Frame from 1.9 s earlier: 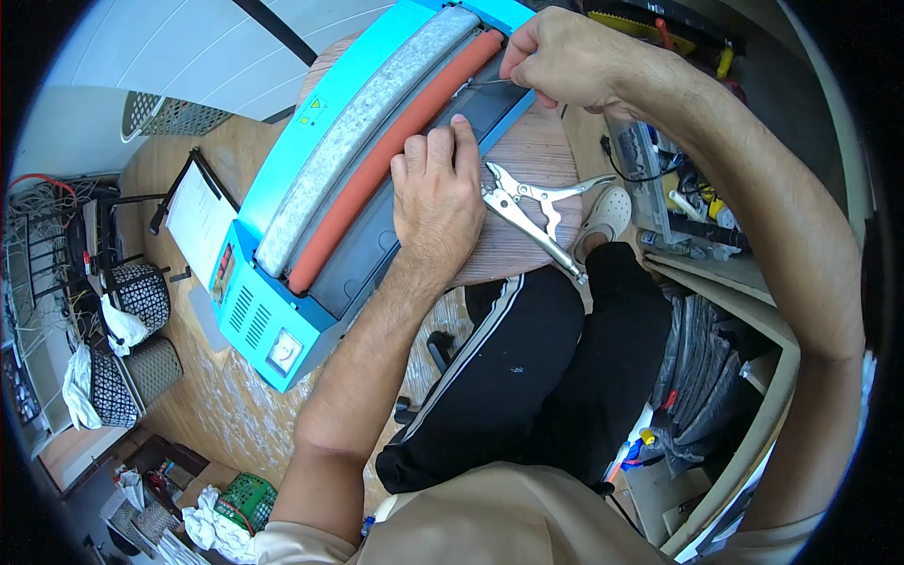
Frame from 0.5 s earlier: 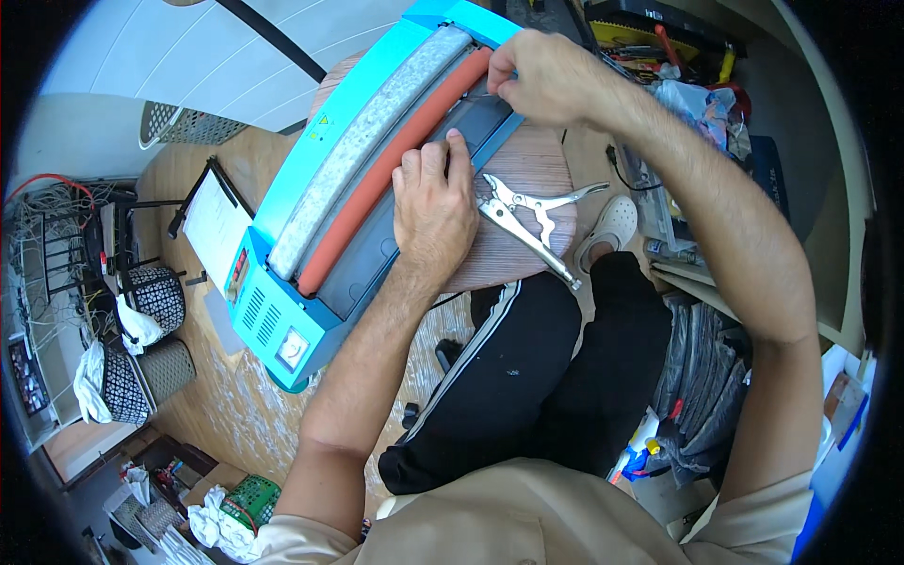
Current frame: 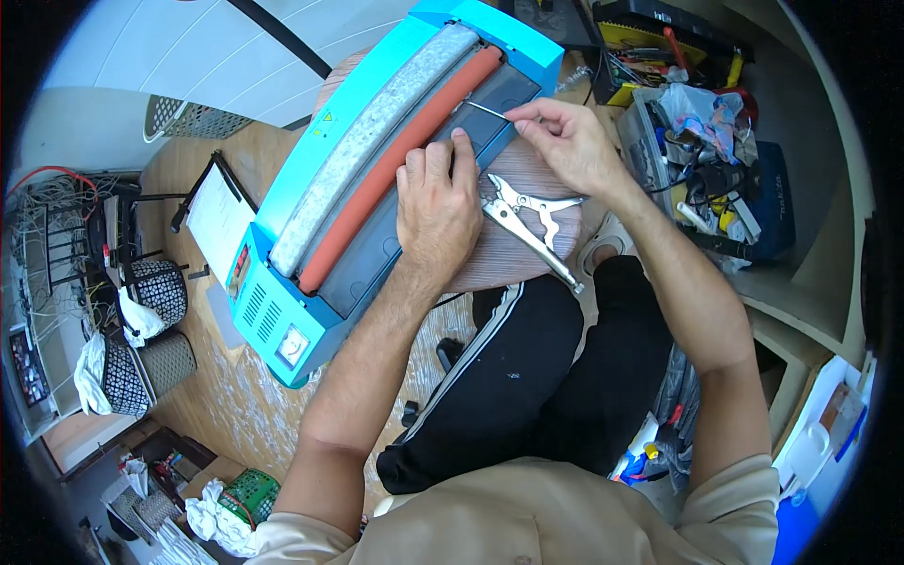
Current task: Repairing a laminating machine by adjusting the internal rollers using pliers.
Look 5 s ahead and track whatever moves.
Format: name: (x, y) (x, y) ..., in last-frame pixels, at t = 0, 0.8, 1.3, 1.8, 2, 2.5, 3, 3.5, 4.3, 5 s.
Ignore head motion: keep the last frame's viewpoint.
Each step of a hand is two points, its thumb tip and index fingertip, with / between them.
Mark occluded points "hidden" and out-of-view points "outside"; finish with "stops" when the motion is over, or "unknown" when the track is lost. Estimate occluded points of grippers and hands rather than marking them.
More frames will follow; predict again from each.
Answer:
thin green-handled screwdriver: (503, 116) (506, 86) (509, 81) (514, 83) (511, 86) (512, 94) (505, 112) (496, 106) (493, 109) (488, 109)
right hand: (520, 127)/(505, 120) (528, 83)/(524, 88) (526, 75)/(525, 79) (529, 75)/(526, 82) (532, 85)/(532, 89) (531, 98)/(525, 103) (521, 118)/(536, 128) (513, 102)/(539, 112) (510, 103)/(535, 112) (504, 103)/(535, 113)

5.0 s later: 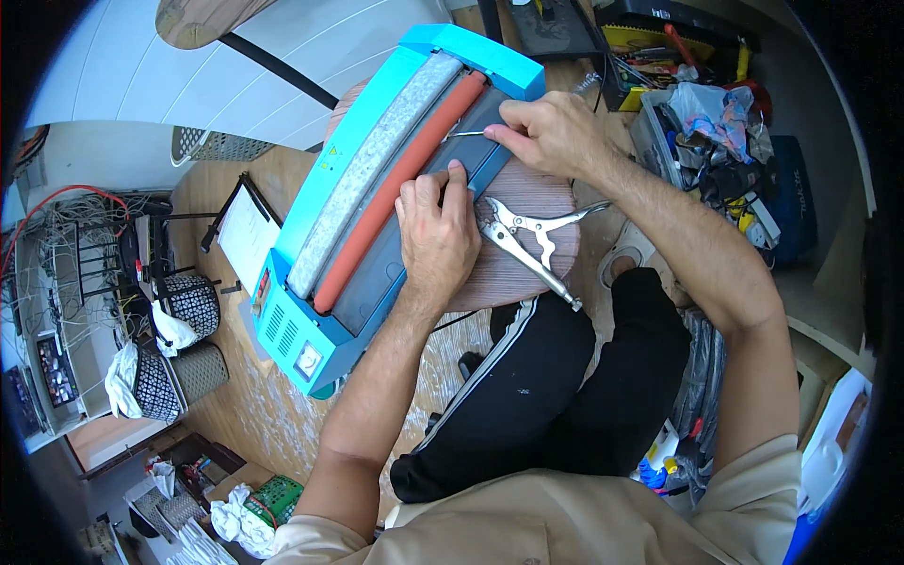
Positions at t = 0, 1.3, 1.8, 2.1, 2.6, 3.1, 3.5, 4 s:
thin green-handled screwdriver: (480, 133) (476, 136) (472, 137) (474, 139) (488, 123) (445, 178) (414, 220) (428, 219)
left hand: (467, 192)/(459, 165) (465, 193)/(458, 168) (468, 194)/(461, 169) (465, 194)/(461, 170) (471, 200)/(467, 181) (391, 229)/(409, 227) (415, 242)/(418, 240) (422, 243)/(424, 239)
right hand: (497, 124)/(528, 131) (491, 126)/(519, 131) (493, 125)/(524, 131) (485, 143)/(510, 144) (530, 178)/(529, 166) (505, 158)/(514, 140) (473, 122)/(467, 128) (476, 130)/(477, 136)

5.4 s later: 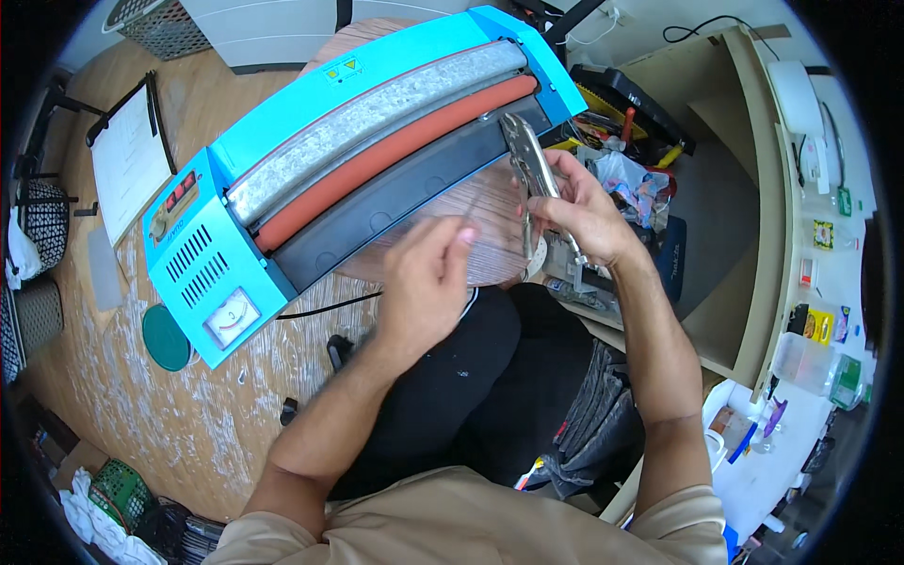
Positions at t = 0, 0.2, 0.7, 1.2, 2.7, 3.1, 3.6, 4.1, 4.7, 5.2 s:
turquoise laminating machine: (367, 162) (367, 162) (367, 162) (367, 162) (393, 148) (390, 143) (378, 145) (380, 133) (385, 142) (377, 147)
thin green-handled screwdriver: (468, 215) (488, 224) (468, 211) (497, 148) (484, 133) (480, 121) (461, 123) (444, 89) (469, 108) (466, 102)
silver locking pliers: (537, 184) (536, 182) (534, 172) (543, 158) (554, 240) (547, 240) (557, 245) (534, 211) (516, 189) (524, 186)
left hand: (459, 236)/(467, 231) (487, 244)/(498, 247) (469, 233)/(480, 241) (488, 178)/(492, 159) (468, 121)/(460, 119) (467, 115)/(456, 111) (455, 103)/(449, 95) (437, 101)/(439, 79) (459, 107)/(479, 91) (459, 106)/(472, 85)
right hand: (533, 202)/(526, 170) (529, 195)/(524, 169) (528, 188)/(525, 171) (546, 180)/(544, 161) (536, 256)/(539, 226) (529, 260)/(531, 230) (548, 255)/(543, 222) (539, 208)/(510, 175) (511, 185)/(480, 169) (511, 188)/(500, 203)

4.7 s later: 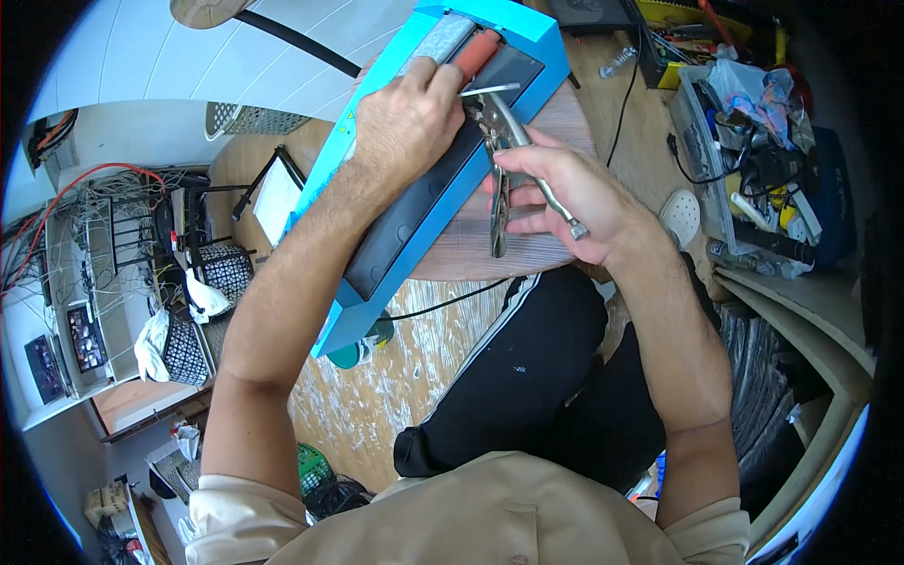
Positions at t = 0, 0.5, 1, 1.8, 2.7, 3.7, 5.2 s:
thin green-handled screwdriver: (469, 93) (461, 90) (466, 93) (465, 96) (482, 100) (479, 171) (508, 217)
silver locking pliers: (517, 158) (518, 152) (516, 154) (533, 153) (542, 151) (534, 145) (538, 138)
left hand: (451, 100)/(456, 77) (451, 99)/(447, 75) (458, 92)/(447, 79) (459, 103)/(452, 84) (464, 101)/(458, 104) (460, 173)/(452, 139) (508, 236)/(503, 214)
right hand: (502, 157)/(483, 151) (513, 159)/(513, 178) (498, 145)/(511, 165) (532, 153)/(537, 174) (522, 133)/(535, 154) (521, 166)/(530, 182) (534, 163)/(541, 177)

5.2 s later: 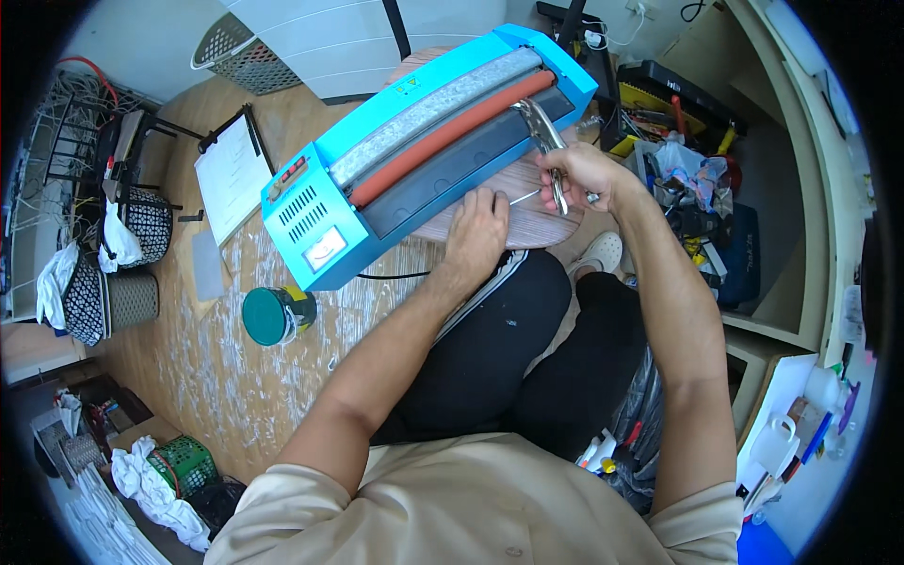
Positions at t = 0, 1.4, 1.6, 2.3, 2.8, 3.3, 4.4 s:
silver locking pliers: (552, 153) (555, 152) (555, 152) (543, 153) (533, 153) (550, 161) (502, 200)
black power cord with plug: (395, 277) (395, 277) (395, 277) (395, 277) (395, 277) (395, 277) (658, 155)
left hand: (501, 221)/(499, 203) (269, 184)/(271, 175) (339, 215)/(340, 202) (286, 223)/(268, 204) (557, 183)/(549, 181) (577, 191)/(561, 183) (533, 233)/(524, 218)
right hand: (544, 169)/(546, 180) (549, 160)/(553, 175) (544, 161)/(549, 174) (536, 172)/(538, 181) (540, 136)/(536, 156) (585, 166)/(571, 174) (680, 89)/(662, 79)

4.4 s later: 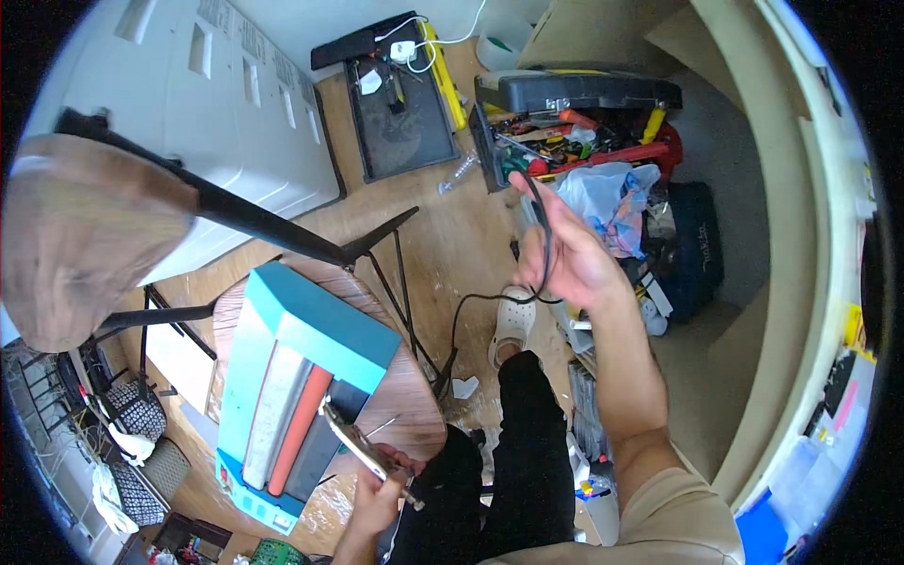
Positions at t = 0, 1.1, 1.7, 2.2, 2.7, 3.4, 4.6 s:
silver locking pliers: (366, 452) (366, 464) (368, 508) (374, 480) (354, 474) (368, 475) (360, 444)
black power cord with plug: (537, 290) (490, 189) (458, 191) hidden hidden (500, 157) (470, 154)
left hand: (401, 475)/(392, 453) (407, 476)/(407, 469) (409, 499)/(408, 484) (415, 493)/(409, 474) (403, 471)/(404, 456) (410, 474)/(396, 456) (403, 468)/(406, 454)
right hand: (552, 206)/(518, 184) (491, 33)/(491, 42) (488, 22)/(490, 22) unknown

